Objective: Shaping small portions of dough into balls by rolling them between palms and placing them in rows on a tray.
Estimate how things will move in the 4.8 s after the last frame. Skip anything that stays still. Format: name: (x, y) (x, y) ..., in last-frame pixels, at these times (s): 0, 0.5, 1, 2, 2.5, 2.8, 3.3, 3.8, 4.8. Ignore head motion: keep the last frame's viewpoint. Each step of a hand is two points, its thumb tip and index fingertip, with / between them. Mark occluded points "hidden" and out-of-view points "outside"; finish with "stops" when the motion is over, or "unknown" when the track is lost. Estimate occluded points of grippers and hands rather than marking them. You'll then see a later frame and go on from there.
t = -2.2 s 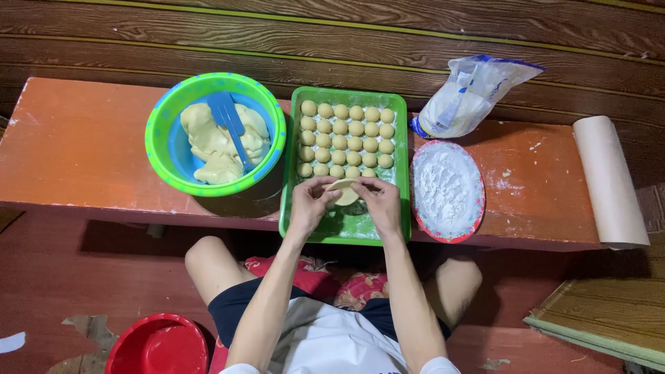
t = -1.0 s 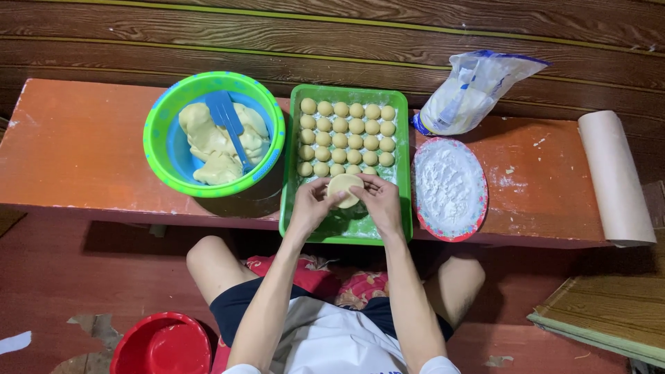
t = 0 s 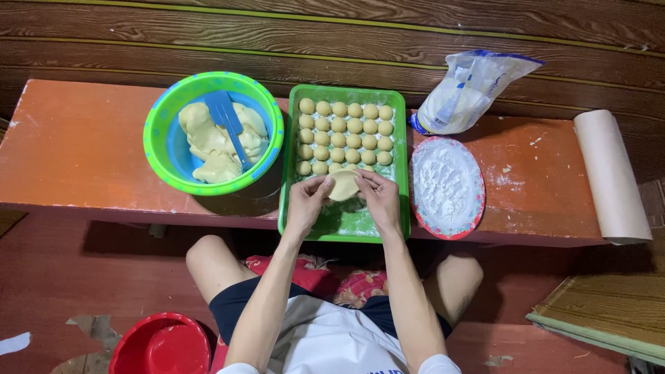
pale yellow dough piece: (343, 185) (331, 187) (340, 187) (371, 190) (369, 187) (366, 192) (360, 202) (354, 198) (344, 191)
left hand: (332, 180)/(333, 176) (331, 180)/(329, 169) (350, 194)/(353, 181) (343, 191)/(342, 173) (346, 187)/(345, 172) (342, 180)/(340, 162) (348, 176)/(345, 159) (300, 186)/(303, 178) (273, 192)/(286, 196)
right hand: (354, 176)/(354, 167) (333, 207)/(327, 179) (345, 186)/(348, 168) (360, 176)/(362, 201) (360, 185)/(365, 174) (362, 194)/(347, 177) (375, 166)/(370, 132) (361, 173)/(362, 136) (356, 155)/(352, 123)

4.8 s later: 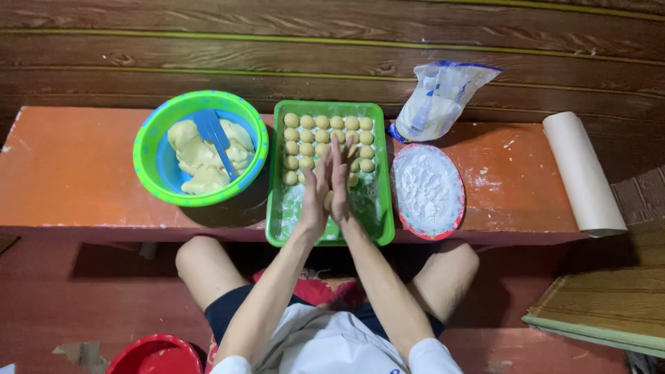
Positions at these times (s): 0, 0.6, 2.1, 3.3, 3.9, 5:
pale yellow dough piece: (328, 201) hidden (317, 177) stops
left hand: (260, 205)/(273, 209) (320, 175)/(336, 187) (324, 173)/(328, 171) (310, 168)/(324, 176) (320, 180)/(325, 170) (321, 176)/(314, 151)
right hand: (336, 164)/(332, 135) (330, 173)/(328, 141) (359, 173)/(345, 164) (359, 175)/(343, 171) (350, 175)/(342, 171) (319, 183)/(319, 162)

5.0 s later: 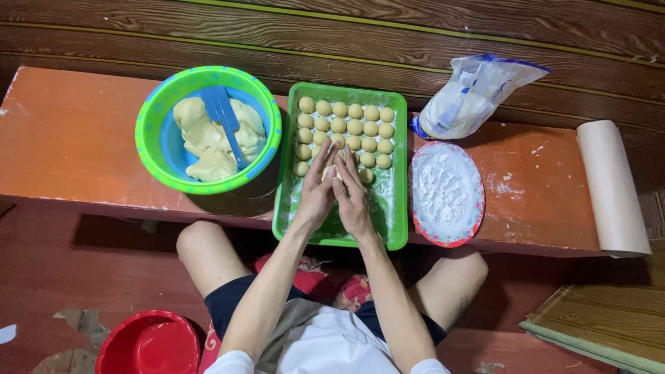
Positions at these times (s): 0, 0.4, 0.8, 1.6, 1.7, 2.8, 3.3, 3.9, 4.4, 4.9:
pale yellow dough piece: (331, 173) (350, 181) (367, 188) (361, 177) (362, 176) (357, 186) (356, 171) (357, 184) (358, 194) (357, 191)
left hand: (334, 169)/(329, 141) (309, 164)/(344, 142) (310, 155)/(325, 143) (323, 165)/(325, 159) (320, 163)/(323, 159) (323, 168)/(325, 164) (327, 170)/(330, 165) (329, 171)/(331, 166) (337, 165)/(340, 151) (369, 170)/(370, 134)
right hand: (332, 177)/(334, 154) (339, 177)/(334, 180) (357, 179)/(354, 172) (358, 169)/(348, 174) (359, 170)/(350, 176) (352, 177)/(346, 176) (354, 175)/(355, 153) (378, 166)/(377, 198) (357, 174)/(360, 152) (376, 176)/(373, 150)

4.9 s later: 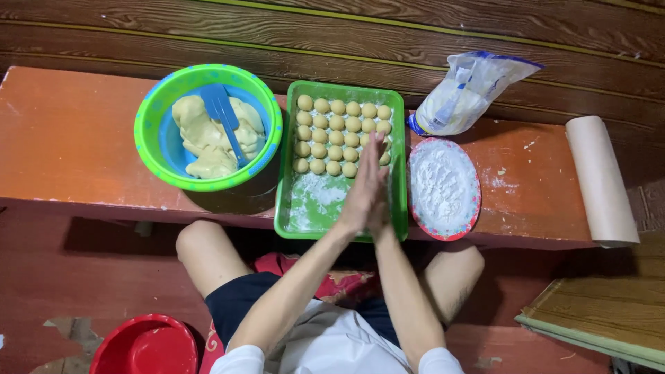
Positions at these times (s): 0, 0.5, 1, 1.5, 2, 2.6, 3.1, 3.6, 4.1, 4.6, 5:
pale yellow dough piece: (360, 186) (359, 182) (358, 179) (329, 156) (331, 171) (353, 167) (345, 171) (337, 167) (348, 168) (364, 173) (371, 167)
left hand: (376, 163)/(374, 129) (350, 167)/(345, 140) (373, 171)/(374, 145) (324, 147)/(339, 167) (328, 157)/(334, 148) (363, 182)/(352, 149) (342, 160)/(351, 156) (340, 163)/(348, 161) (313, 156)/(357, 157) (332, 156)/(363, 161) (340, 156)/(367, 162)
right hand: (379, 170)/(376, 145) (360, 155)/(369, 130) (370, 148)/(386, 126) (354, 165)/(355, 148) (332, 181)/(348, 146) (360, 157)/(359, 157) (355, 164)/(353, 157) (371, 161)/(359, 151) (339, 177)/(345, 152) (370, 165)/(366, 160) (390, 157)/(372, 148)

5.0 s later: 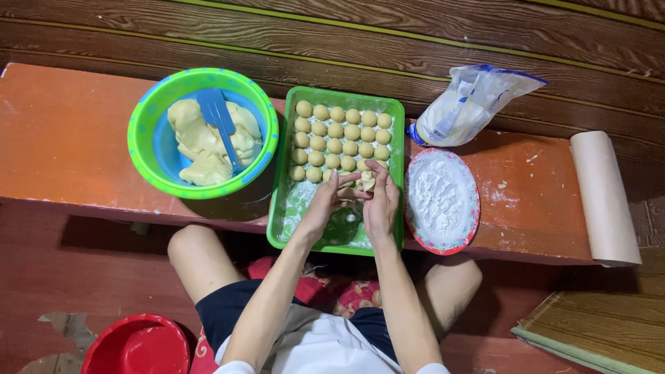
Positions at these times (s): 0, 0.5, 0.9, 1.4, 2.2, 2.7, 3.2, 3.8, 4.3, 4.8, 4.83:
pale yellow dough piece: (366, 181) (366, 180) (368, 186) (366, 185) (365, 183) (380, 193) (362, 203) hidden hidden hidden hidden
left hand: (334, 170)/(362, 175) (334, 169)/(354, 174) (334, 168)/(353, 174) (324, 167)/(349, 170) (323, 167)/(350, 173) (320, 167)/(348, 172) (333, 169)/(349, 166) (337, 177)/(344, 155) (340, 189)/(351, 163) (318, 181)/(349, 162) (320, 184)/(352, 165)
right hand: (385, 171)/(367, 161) (372, 177)/(359, 177) (376, 173)/(372, 161) (380, 173)/(361, 175) (359, 179)/(365, 155) (396, 175)/(380, 177) (355, 194)/(365, 157) (371, 184)/(367, 147) (352, 241)/(349, 175) (334, 247)/(331, 176) (335, 244)/(332, 173)

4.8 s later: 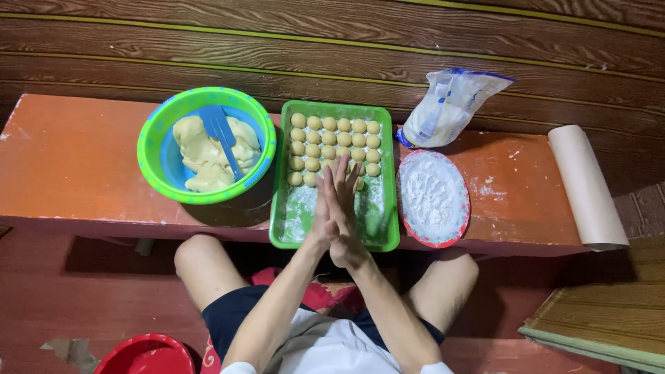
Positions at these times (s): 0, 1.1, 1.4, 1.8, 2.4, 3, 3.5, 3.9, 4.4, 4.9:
left hand: (317, 172)/(346, 158) (303, 189)/(350, 174) (310, 192)/(355, 182) (299, 190)/(339, 186) (270, 180)/(317, 165) (318, 177)/(328, 146) (302, 156)/(329, 145) (323, 162)/(342, 157) (344, 186)/(344, 170) (345, 191)/(348, 184)
right hand: (333, 221)/(327, 162) (330, 193)/(333, 142) (308, 222)/(305, 162) (297, 220)/(297, 162) (310, 214)/(309, 166) (326, 186)/(329, 146) (327, 202)/(329, 182) (330, 198)/(339, 179) (335, 194)/(341, 173) (334, 194)/(339, 179)

